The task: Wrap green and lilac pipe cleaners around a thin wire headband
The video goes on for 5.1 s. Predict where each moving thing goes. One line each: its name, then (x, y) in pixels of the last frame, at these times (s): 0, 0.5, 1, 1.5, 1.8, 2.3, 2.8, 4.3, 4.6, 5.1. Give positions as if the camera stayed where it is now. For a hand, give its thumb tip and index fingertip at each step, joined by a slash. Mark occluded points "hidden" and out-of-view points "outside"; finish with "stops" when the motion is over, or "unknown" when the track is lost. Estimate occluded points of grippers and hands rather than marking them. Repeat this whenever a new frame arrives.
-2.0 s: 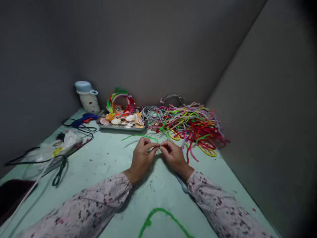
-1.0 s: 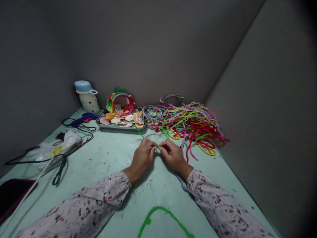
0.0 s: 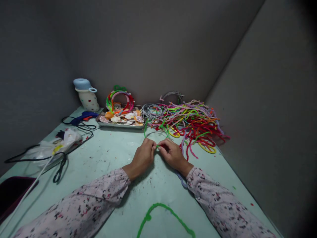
green pipe cleaner: (145, 133) (146, 134) (147, 134) (147, 134) (147, 134) (149, 135) (142, 138) (139, 155) (139, 154) (141, 153)
left hand: (154, 146)/(156, 148) (155, 146)/(156, 149) (155, 146)/(157, 149) (155, 146)/(157, 148) (155, 146)/(157, 146) (158, 150)/(160, 146) (158, 151)/(165, 148) (159, 146)/(156, 145) stops
right hand: (160, 147)/(158, 147) (159, 147)/(158, 147) (160, 147)/(158, 146) (160, 147)/(158, 146) (160, 146)/(159, 145) (163, 141)/(163, 140) (166, 138)/(166, 137) (161, 146)/(161, 145) stops

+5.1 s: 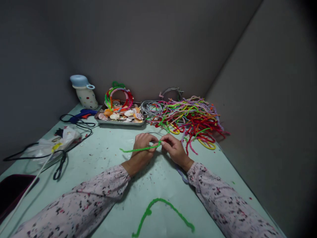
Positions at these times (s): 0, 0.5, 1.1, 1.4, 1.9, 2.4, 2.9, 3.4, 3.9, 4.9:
green pipe cleaner: (141, 149) (141, 143) (138, 136) (138, 136) (139, 132) stops

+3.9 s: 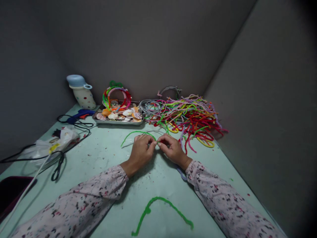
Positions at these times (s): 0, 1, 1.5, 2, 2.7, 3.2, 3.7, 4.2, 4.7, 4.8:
left hand: (156, 142)/(154, 145) (156, 142)/(154, 146) (156, 141)/(155, 142) (155, 142)/(156, 141) stops

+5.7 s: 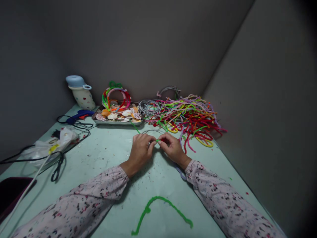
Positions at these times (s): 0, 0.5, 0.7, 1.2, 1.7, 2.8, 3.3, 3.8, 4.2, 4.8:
green pipe cleaner: (139, 132) (140, 132) (141, 131) (142, 131) (144, 130) (148, 136) (148, 134) (134, 144) (152, 145) (153, 151)
left hand: (155, 142)/(156, 142) (156, 143)/(156, 143) (156, 143)/(156, 143) (156, 143)/(156, 144) (156, 142)/(156, 144) (152, 141)/(153, 134) (155, 143)/(159, 141) (159, 147)/(162, 142) (153, 141)/(157, 138) (156, 141)/(157, 141)
right hand: (159, 141)/(158, 141) (159, 142)/(159, 142) (159, 142)/(158, 142) (159, 142)/(158, 142) (159, 142)/(158, 142) (161, 139)/(160, 139) (164, 136)/(164, 135) (165, 135)/(165, 134) (160, 140)/(159, 139) (159, 141)/(158, 141)

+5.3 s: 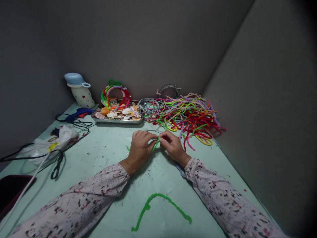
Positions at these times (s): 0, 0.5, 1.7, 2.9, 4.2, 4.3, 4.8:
green pipe cleaner: (153, 149) (153, 149) (151, 154) (138, 148) (135, 127) stops
left hand: (157, 140)/(158, 138) (158, 140)/(158, 139) (157, 140)/(156, 141) stops

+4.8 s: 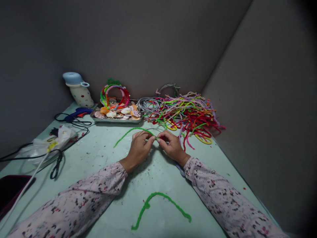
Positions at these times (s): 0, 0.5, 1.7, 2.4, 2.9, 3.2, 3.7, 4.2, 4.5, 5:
green pipe cleaner: (133, 128) (134, 128) (136, 125) (138, 123) (141, 128) (141, 128) (144, 129) stops

